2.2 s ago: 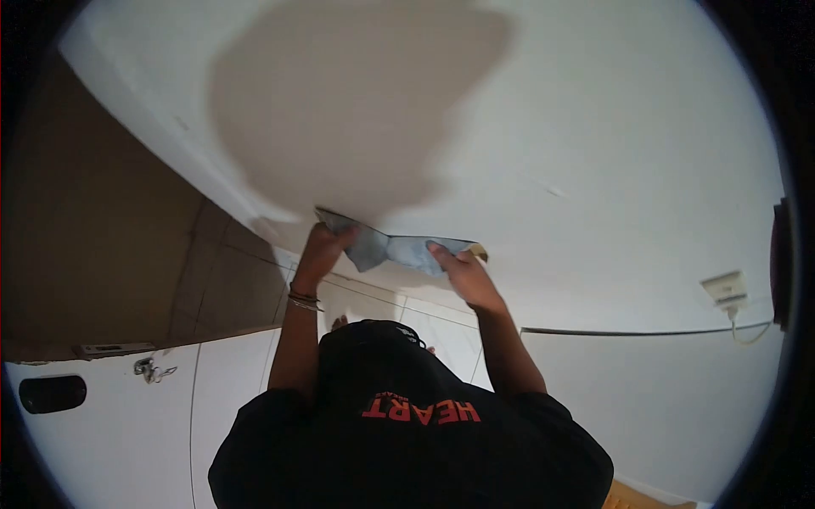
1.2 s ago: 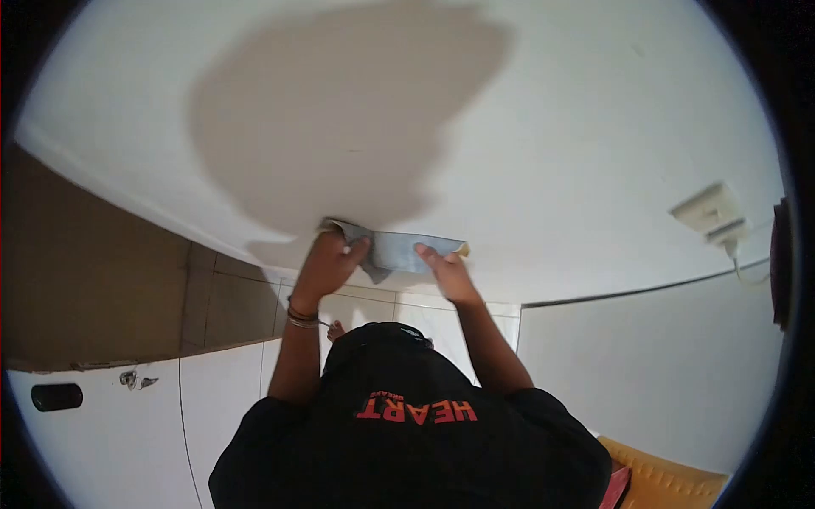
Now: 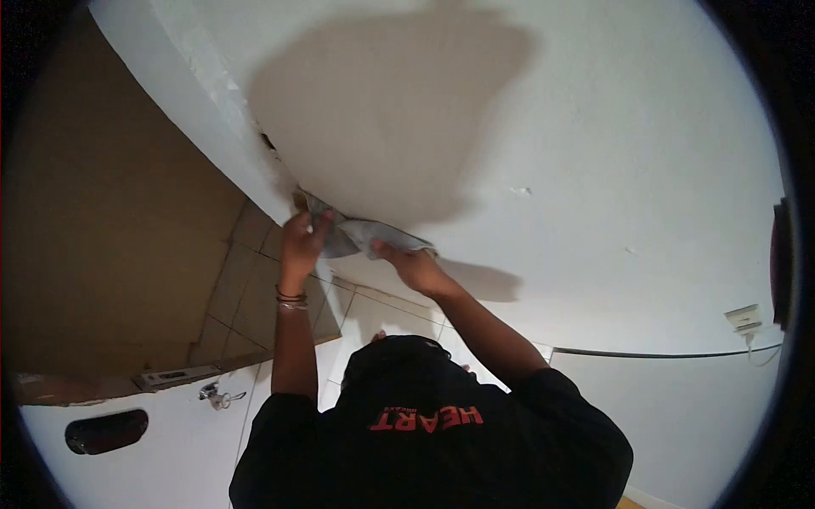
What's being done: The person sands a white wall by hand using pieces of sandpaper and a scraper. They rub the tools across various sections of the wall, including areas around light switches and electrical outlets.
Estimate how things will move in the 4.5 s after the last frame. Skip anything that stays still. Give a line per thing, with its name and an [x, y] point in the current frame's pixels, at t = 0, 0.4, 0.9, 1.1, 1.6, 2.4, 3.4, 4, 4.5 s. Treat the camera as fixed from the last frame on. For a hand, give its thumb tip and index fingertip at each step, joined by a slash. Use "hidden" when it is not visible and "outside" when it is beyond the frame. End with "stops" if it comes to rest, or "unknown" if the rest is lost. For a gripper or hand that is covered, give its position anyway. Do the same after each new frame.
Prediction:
grey sandpaper piece with tan backing: [329, 227] [311, 212] [557, 295] [592, 317] [441, 268] [448, 240] [514, 284] [362, 208] [617, 309]
grey sandpaper piece with tan backing: [390, 239] [373, 228] [580, 304] [625, 318] [499, 267] [486, 255] [583, 287] [426, 227] [634, 313]
left hand: [331, 216]/[323, 225] [316, 207]/[305, 209] [565, 295]/[551, 297] [598, 314]/[584, 317] [439, 254]/[436, 266] [459, 242]/[451, 226] [510, 270]/[504, 285] [361, 189]/[355, 202] [621, 306]/[610, 311]
right hand: [376, 243]/[375, 244] [365, 232]/[361, 227] [586, 302]/[570, 304] [631, 315]/[616, 322] [488, 269]/[502, 300] [499, 262]/[479, 248] [564, 290]/[580, 317] [430, 230]/[417, 262] [638, 314]/[624, 311]

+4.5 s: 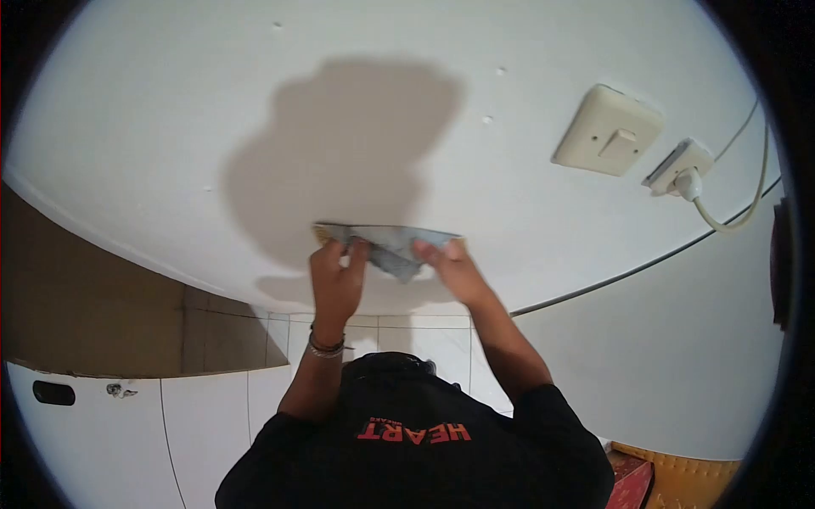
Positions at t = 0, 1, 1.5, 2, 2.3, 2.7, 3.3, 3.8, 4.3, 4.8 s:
grey sandpaper piece with tan backing: [363, 246] [147, 256] [150, 236] [432, 234] [447, 226] [212, 237] [104, 226] [272, 204] [403, 211] [133, 253]
grey sandpaper piece with tan backing: [420, 242] [143, 239] [183, 235] [468, 224] [494, 200] [217, 191] [128, 226] [350, 204] [456, 157] [130, 194]
left hand: [363, 240]/[355, 252] [136, 245]/[141, 258] [138, 223]/[143, 241] [422, 224]/[398, 248] [426, 215]/[423, 248] [196, 231]/[203, 237] [94, 215]/[103, 222] [266, 187]/[256, 222] [374, 195]/[389, 213] [126, 235]/[136, 229]
right hand: [417, 241]/[411, 245] [131, 248]/[159, 263] [179, 239]/[187, 251] [475, 222]/[473, 248] [483, 192]/[513, 234] [188, 214]/[221, 229] [112, 218]/[117, 248] [340, 202]/[335, 224] [424, 146]/[422, 186] [113, 228]/[124, 234]

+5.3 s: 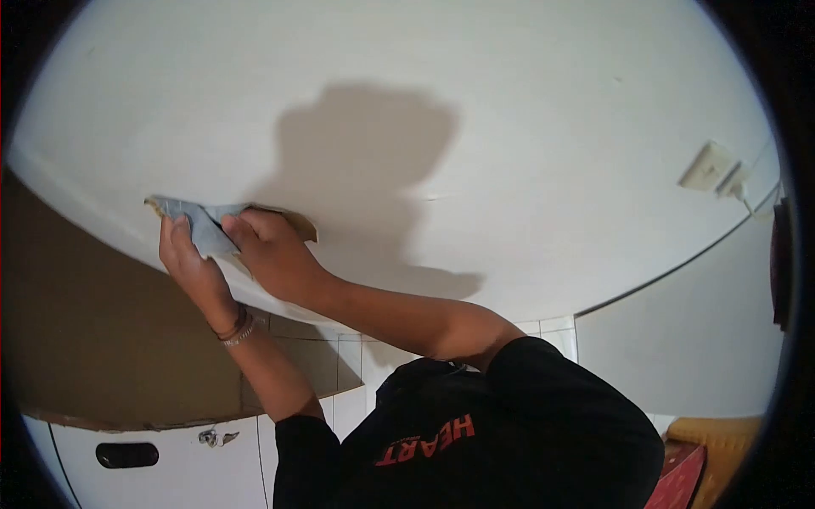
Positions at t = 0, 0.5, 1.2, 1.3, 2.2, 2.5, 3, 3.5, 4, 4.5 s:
grey sandpaper piece with tan backing: [194, 223] [573, 225] [563, 262] [505, 275] [668, 229] [697, 247] [682, 233] [700, 199] [742, 218] [743, 240]
grey sandpaper piece with tan backing: [257, 216] [610, 213] [616, 222] [559, 234] [677, 215] [713, 228] [704, 216] [708, 193] [746, 211] [754, 224]
left hand: [180, 220]/[182, 204] [573, 208]/[558, 229] [552, 257]/[556, 254] [495, 271]/[497, 267] [670, 217]/[659, 235] [695, 242]/[692, 243] [685, 233]/[682, 230] [700, 185]/[698, 200] [743, 214]/[739, 218] [743, 236]/[741, 235]
right hand: [227, 217]/[239, 249] [606, 215]/[593, 224] [598, 239]/[592, 239] [539, 259]/[535, 258] [682, 217]/[672, 223] [714, 226]/[707, 236] [700, 226]/[697, 228] [712, 193]/[706, 207] [747, 211]/[744, 214] [753, 226]/[751, 231]

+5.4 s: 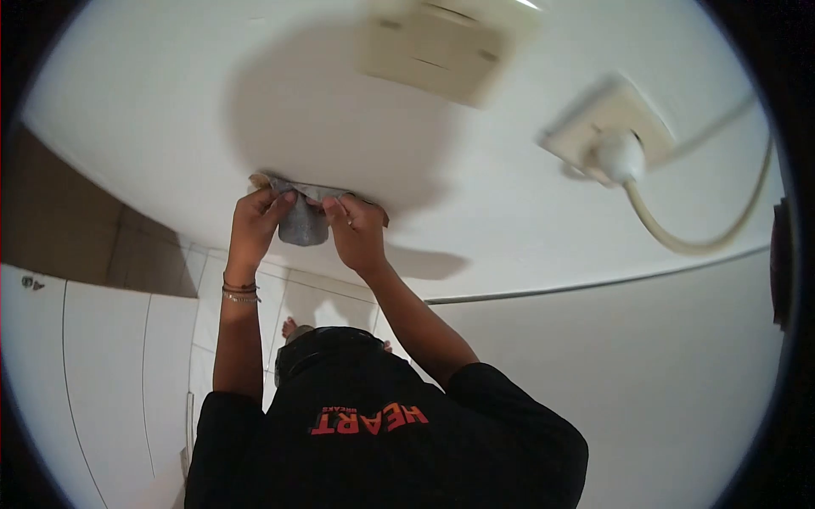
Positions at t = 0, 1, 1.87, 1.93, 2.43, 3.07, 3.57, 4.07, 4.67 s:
grey sandpaper piece with tan backing: [294, 213] [477, 278] [361, 253] [393, 264] [529, 302] [666, 337] [698, 370] [709, 321] [458, 186]
grey sandpaper piece with tan backing: [337, 197] [509, 265] [396, 238] [425, 251] [555, 292] [662, 317] [697, 362] [708, 318] [519, 188]
left hand: [289, 195]/[291, 203] [474, 267]/[474, 269] [360, 240]/[362, 240] [398, 254]/[397, 253] [536, 291]/[532, 288] [673, 324]/[668, 317] [702, 364]/[700, 361] [718, 320]/[713, 317] [495, 172]/[477, 161]
right hand: [328, 198]/[327, 213] [493, 265]/[499, 276] [383, 243]/[389, 251] [419, 256]/[423, 262] [545, 290]/[544, 305] [668, 320]/[655, 317] [698, 364]/[695, 364] [713, 322]/[707, 321] [519, 194]/[487, 199]

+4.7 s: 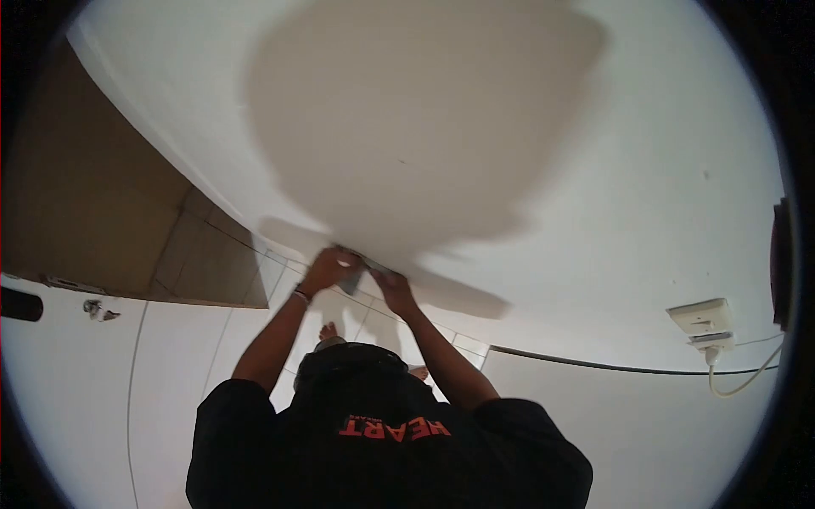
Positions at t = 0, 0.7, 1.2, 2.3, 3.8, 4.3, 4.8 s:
grey sandpaper piece with tan backing: [348, 272] [422, 300] [440, 325] [262, 253] [220, 236] [375, 309] [203, 217]
grey sandpaper piece with tan backing: [382, 268] [458, 294] [485, 324] [293, 242] [242, 222] [427, 305] [220, 205]
left hand: [359, 268]/[359, 262] [433, 293]/[429, 289] [450, 318]/[453, 306] [267, 243]/[274, 243] [220, 221]/[227, 221] [382, 293]/[385, 290] [200, 208]/[206, 204]
right hand: [375, 273]/[372, 271] [456, 300]/[448, 302] [486, 323]/[471, 313] [282, 240]/[295, 260] [226, 224]/[236, 232] [409, 295]/[405, 294] [197, 203]/[207, 204]

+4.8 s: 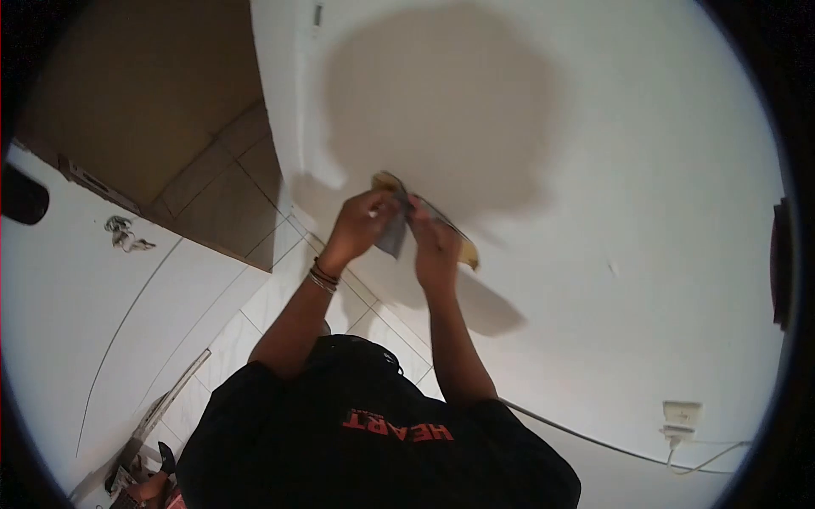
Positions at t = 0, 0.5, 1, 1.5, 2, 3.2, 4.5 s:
grey sandpaper piece with tan backing: [391, 219] [334, 202] [477, 367] [503, 338] [310, 189] [501, 416] [528, 447]
grey sandpaper piece with tan backing: [448, 233] [369, 221] [503, 363] [540, 351] [352, 201] [529, 426] [540, 443]
left hand: [396, 209]/[398, 205] [343, 212]/[343, 220] [479, 363]/[485, 362] [507, 342]/[515, 333] [325, 206]/[330, 191] [506, 411]/[520, 394] [534, 441]/[540, 436]
right hand: [420, 214]/[412, 213] [344, 209]/[347, 221] [489, 360]/[487, 356] [534, 341]/[522, 328] [326, 189]/[327, 191] [529, 420]/[518, 412] [543, 446]/[529, 434]

